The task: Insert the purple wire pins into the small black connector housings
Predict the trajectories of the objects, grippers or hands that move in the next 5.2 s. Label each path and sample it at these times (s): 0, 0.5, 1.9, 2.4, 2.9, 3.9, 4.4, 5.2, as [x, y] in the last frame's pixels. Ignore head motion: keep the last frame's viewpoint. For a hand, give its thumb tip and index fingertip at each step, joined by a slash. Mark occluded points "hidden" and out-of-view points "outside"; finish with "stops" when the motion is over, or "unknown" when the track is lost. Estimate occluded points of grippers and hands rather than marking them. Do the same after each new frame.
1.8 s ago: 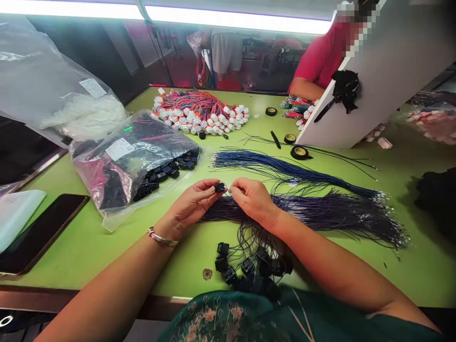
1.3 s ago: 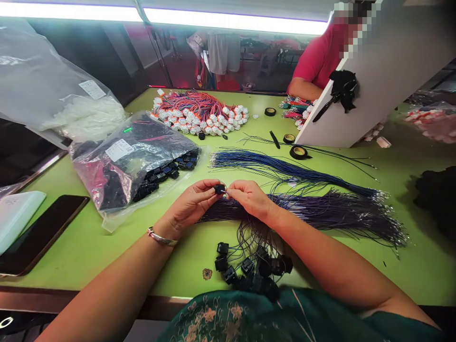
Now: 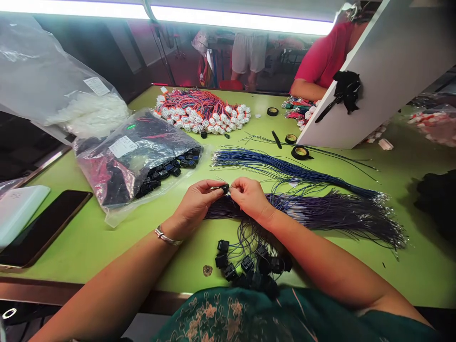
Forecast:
small black connector housing: [226, 188] [244, 225] hidden hidden hidden hidden hidden hidden
thin blue wire with metal pins: [231, 192] [250, 237] hidden hidden hidden hidden hidden hidden
thin purple wire with metal pins: hidden hidden [208, 197] [222, 188] [225, 187] [226, 191] stops
left hand: [226, 191]/[224, 184] [243, 227]/[250, 226] [183, 171]/[185, 168] [215, 183]/[218, 177] [215, 182]/[219, 179] [216, 184]/[218, 181] stops
right hand: [231, 191]/[232, 194] [240, 176]/[240, 182] [210, 199]/[208, 203] [221, 185]/[224, 193] [227, 184]/[227, 191] [227, 187]/[227, 194] [228, 189]/[230, 193] [228, 193]/[227, 197]

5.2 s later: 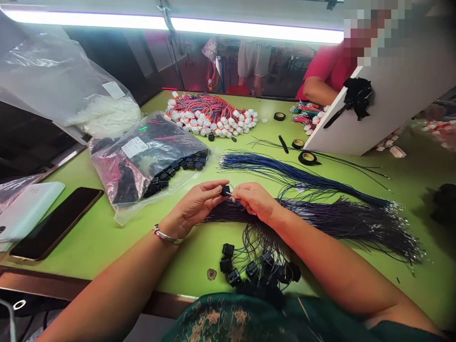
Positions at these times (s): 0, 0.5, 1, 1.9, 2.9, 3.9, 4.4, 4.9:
thin blue wire with metal pins: hidden hidden hidden hidden hidden [244, 179] [238, 192] [239, 195]
left hand: [225, 189]/[228, 183] [228, 191]/[228, 183] [232, 194]/[231, 185] [233, 194]/[230, 187] [233, 197]/[232, 189] [228, 190]/[229, 185] [227, 189]/[230, 183] [232, 194]/[232, 187]
right hand: [235, 196]/[234, 200] [235, 195]/[237, 199] [238, 195]/[241, 198] [236, 192]/[236, 195] [237, 190]/[237, 192] [244, 178]/[245, 181] [240, 192]/[238, 196] [243, 194]/[240, 198]

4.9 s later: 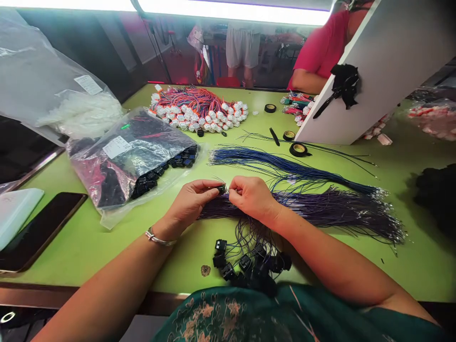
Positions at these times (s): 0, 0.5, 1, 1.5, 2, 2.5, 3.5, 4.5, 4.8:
small black connector housing: [222, 189] [223, 189] [224, 190] [224, 191] [228, 210] [260, 256] hidden hidden hidden
small black connector housing: hidden hidden hidden hidden hidden hidden [188, 164] [213, 183] [213, 185]
thin blue wire with metal pins: [229, 191] [229, 190] [229, 191] [228, 192] [240, 218] hidden hidden hidden hidden
thin purple wire with metal pins: hidden hidden hidden hidden hidden hidden [204, 194] [225, 186] [224, 187]
left hand: [222, 191]/[221, 184] [222, 190]/[221, 183] [222, 191]/[223, 185] [223, 192]/[223, 185] [230, 211]/[232, 206] [253, 250]/[268, 254] [190, 168]/[192, 162] [213, 183]/[215, 177] [213, 184]/[217, 178]
right hand: [233, 190]/[231, 194] [230, 190]/[229, 192] [231, 191]/[229, 194] [230, 191]/[227, 193] [241, 190]/[242, 195] [232, 192]/[233, 196] [208, 195]/[206, 199] [227, 183]/[227, 187] [227, 185]/[227, 189]

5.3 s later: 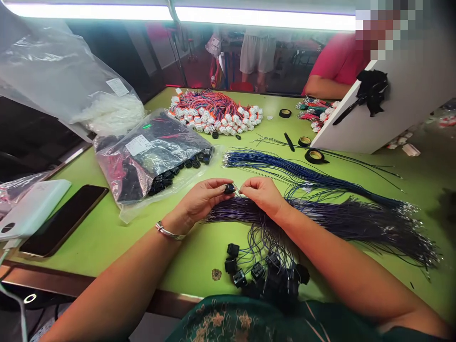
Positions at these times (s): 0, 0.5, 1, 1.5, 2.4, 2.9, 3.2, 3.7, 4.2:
small black connector housing: [229, 188] [231, 189] [234, 190] [235, 193] [235, 190] [236, 192] [234, 189] [235, 190] [238, 190]
left hand: [230, 188]/[232, 182] [231, 188]/[234, 183] [234, 193]/[235, 186] [237, 195]/[236, 189] [236, 191]/[233, 185] [238, 193]/[235, 188] [236, 190]/[233, 185] [237, 193]/[234, 187] [238, 194]/[237, 190]

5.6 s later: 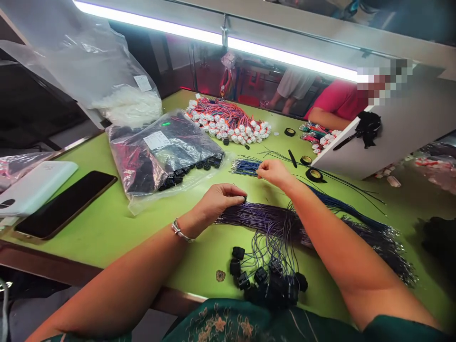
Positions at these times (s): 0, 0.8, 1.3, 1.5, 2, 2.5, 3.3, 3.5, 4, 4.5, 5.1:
thin blue wire with metal pins: [256, 172] [256, 196] [253, 200] stops
right hand: [257, 174]/[257, 179] [258, 196]/[254, 199] [259, 198]/[254, 204] [256, 200]/[253, 207] [257, 202]/[258, 207] [257, 203]/[259, 205] [255, 199]/[254, 202] stops

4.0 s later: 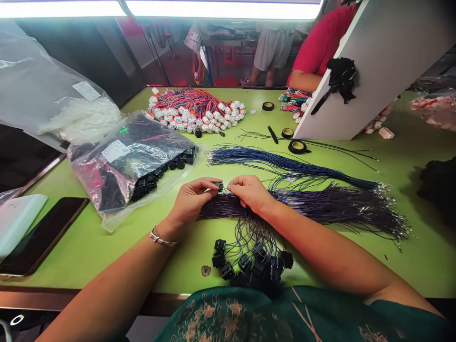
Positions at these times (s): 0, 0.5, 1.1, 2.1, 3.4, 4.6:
small black connector housing: [219, 186] [222, 189] [219, 187] [222, 188] [270, 271] hidden
left hand: [218, 190]/[217, 190] [221, 194]/[219, 194] [217, 193]/[217, 195] [220, 196]/[219, 199] [262, 296]/[275, 308] unknown
right hand: [228, 188]/[228, 191] [227, 190]/[227, 193] [228, 188]/[229, 191] [227, 190]/[230, 194] [232, 189]/[233, 190] [222, 194]/[219, 197]

